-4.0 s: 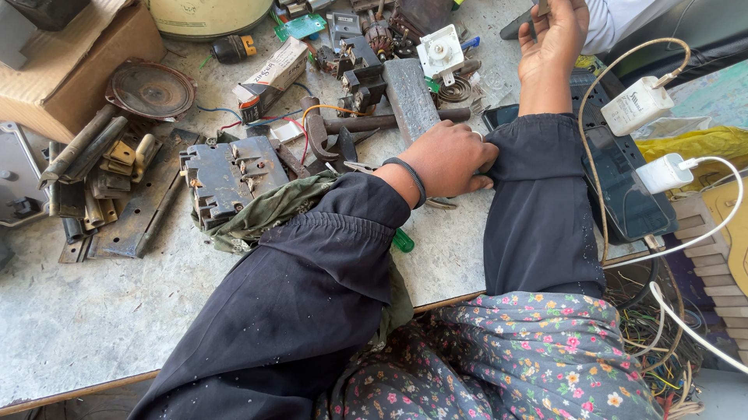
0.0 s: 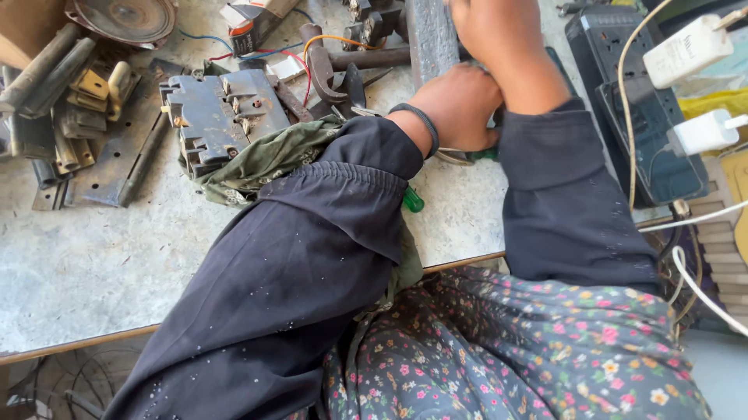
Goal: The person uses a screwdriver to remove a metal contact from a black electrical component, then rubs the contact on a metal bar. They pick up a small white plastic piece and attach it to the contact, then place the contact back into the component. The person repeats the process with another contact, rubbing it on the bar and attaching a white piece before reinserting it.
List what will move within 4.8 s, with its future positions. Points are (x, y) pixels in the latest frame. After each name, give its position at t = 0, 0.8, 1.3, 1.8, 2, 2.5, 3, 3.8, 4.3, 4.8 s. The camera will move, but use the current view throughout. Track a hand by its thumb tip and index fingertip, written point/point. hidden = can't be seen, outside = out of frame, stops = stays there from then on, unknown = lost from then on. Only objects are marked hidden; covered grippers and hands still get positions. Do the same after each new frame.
left hand: (493, 132)/(497, 108) (489, 134)/(494, 113) (498, 143)/(489, 125) (501, 143)/(489, 127) (501, 143)/(491, 129) (503, 144)/(493, 132) stops

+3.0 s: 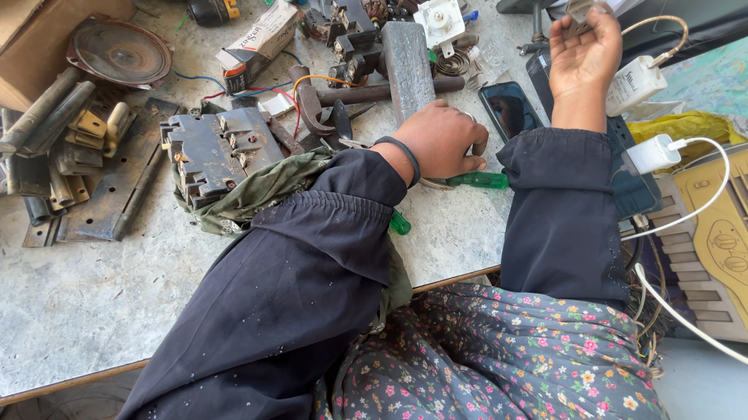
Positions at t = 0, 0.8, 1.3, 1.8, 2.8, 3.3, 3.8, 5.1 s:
small silver metal hinge: (583, 9) (569, 19) (555, 26) (525, 23) (535, 24) hidden hidden hidden
right hand: (596, 14)/(596, 4) (591, 11)/outside (567, 13)/(574, 1) (516, 26)/(529, 9) (546, 12)/(547, 11) (576, 4)/(577, 4) (575, 5)/(577, 7) (560, 5)/(563, 1)

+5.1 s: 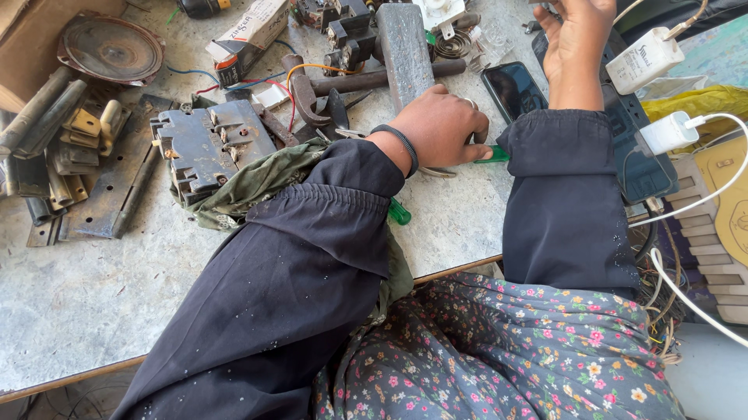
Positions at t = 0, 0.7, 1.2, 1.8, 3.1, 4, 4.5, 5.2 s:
small silver metal hinge: hidden (409, 115) (413, 121) (475, 68) (429, 207) (426, 204) (427, 203) (407, 178)
left hand: (488, 157)/(474, 144) (485, 161)/(485, 130) (491, 158)/(488, 129) (491, 167)/(485, 143) (405, 332)/(410, 317) (405, 331)/(408, 315) (404, 327)/(406, 314) (411, 307)/(435, 286)
right hand: outside (415, 102)/(401, 99) (416, 111)/(403, 111) (492, 44)/(465, 34) (416, 197)/(417, 209) (409, 194)/(415, 206) (410, 193)/(416, 205) (396, 161)/(391, 172)

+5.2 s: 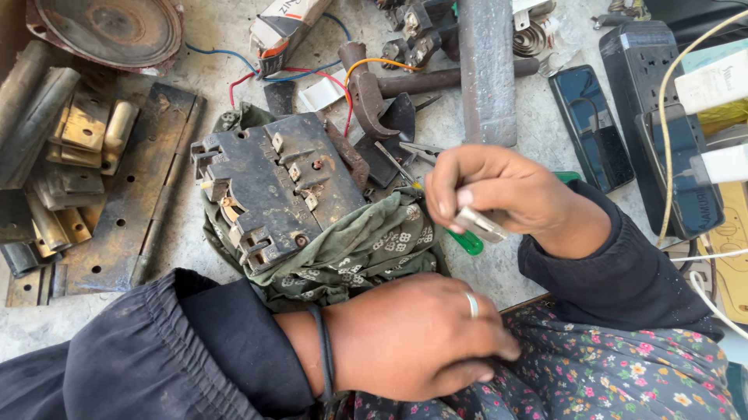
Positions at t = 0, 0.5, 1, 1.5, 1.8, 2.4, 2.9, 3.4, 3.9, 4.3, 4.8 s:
small silver metal hinge: (479, 224) (498, 263) (476, 227) (473, 208) (472, 200) (475, 195) (475, 217) (472, 225) (472, 229) (468, 232) (458, 238)
left hand: (482, 381)/(508, 357) (485, 274)/(473, 216) (455, 231)/(458, 224) (461, 229)/(465, 216) (461, 231)/(471, 203) (461, 235)/(470, 205) (475, 251)/(477, 212) (480, 249)/(484, 218) (479, 249)/(483, 222) (476, 253)/(481, 219) (483, 257)/(480, 230)
right hand: (467, 200)/(457, 212) (502, 236)/(490, 237) (500, 220)/(450, 191) (498, 192)/(485, 172) (497, 170)/(492, 153) (499, 161)/(500, 150) (506, 201)/(511, 185) (501, 215)/(501, 202) (499, 216)/(498, 205) (499, 231)/(492, 224) (494, 235)/(482, 231)

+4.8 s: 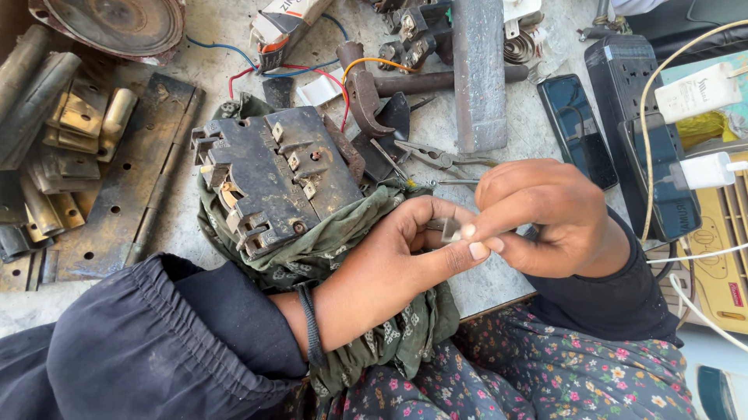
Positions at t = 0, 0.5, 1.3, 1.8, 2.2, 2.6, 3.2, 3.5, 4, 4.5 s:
small silver metal hinge: (453, 231) (471, 233) (453, 223) (449, 190) (580, 26) (647, 2) (649, 24) (645, 27) stops
left hand: (477, 250)/(473, 226) (452, 212)/(470, 222) (432, 227)/(439, 168) (439, 244)/(419, 148) (449, 238)/(434, 153) (453, 236)/(452, 162) (458, 235)/(453, 167) (459, 236)/(456, 171) (459, 238)/(458, 174) (460, 241)/(461, 181)
right hand: (488, 229)/(478, 222) (482, 208)/(472, 202) (470, 247)/(434, 206) (462, 218)/(459, 192) (567, 47)/(613, 22) (633, 3)/outside (643, 21)/(657, 14) (635, 22)/(653, 19) (635, 30)/(653, 17) (630, 28)/(652, 18)

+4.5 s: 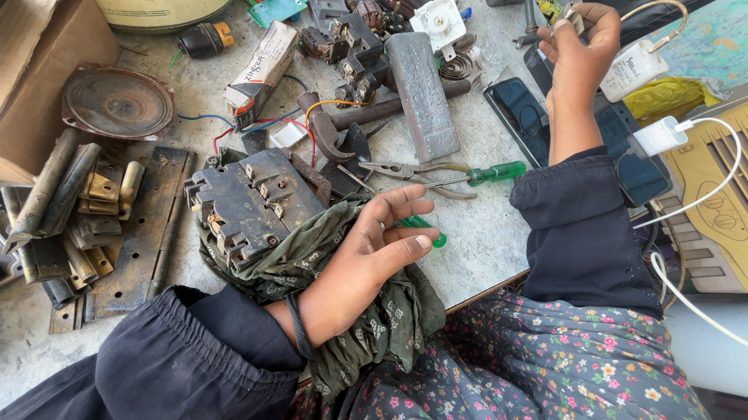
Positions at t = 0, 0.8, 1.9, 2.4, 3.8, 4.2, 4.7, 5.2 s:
small silver metal hinge: (570, 21) (557, 25) (454, 70) (439, 72) (429, 42) (438, 72) (507, 130) (513, 215)
left hand: (423, 242)/(422, 193) (424, 244)/(424, 199) (440, 276)/(451, 229) (449, 295)/(475, 225) (489, 241)/(459, 158) (486, 237)/(455, 157) (484, 231)/(463, 170) (482, 217)/(483, 192)
right hand: (562, 24)/(578, 11) (571, 12)/(572, 15) (439, 86)/(442, 59) (441, 86)/(432, 57) (439, 58)/(433, 26) (444, 94)/(437, 63) (511, 142)/(504, 113) (526, 219)/(521, 195)

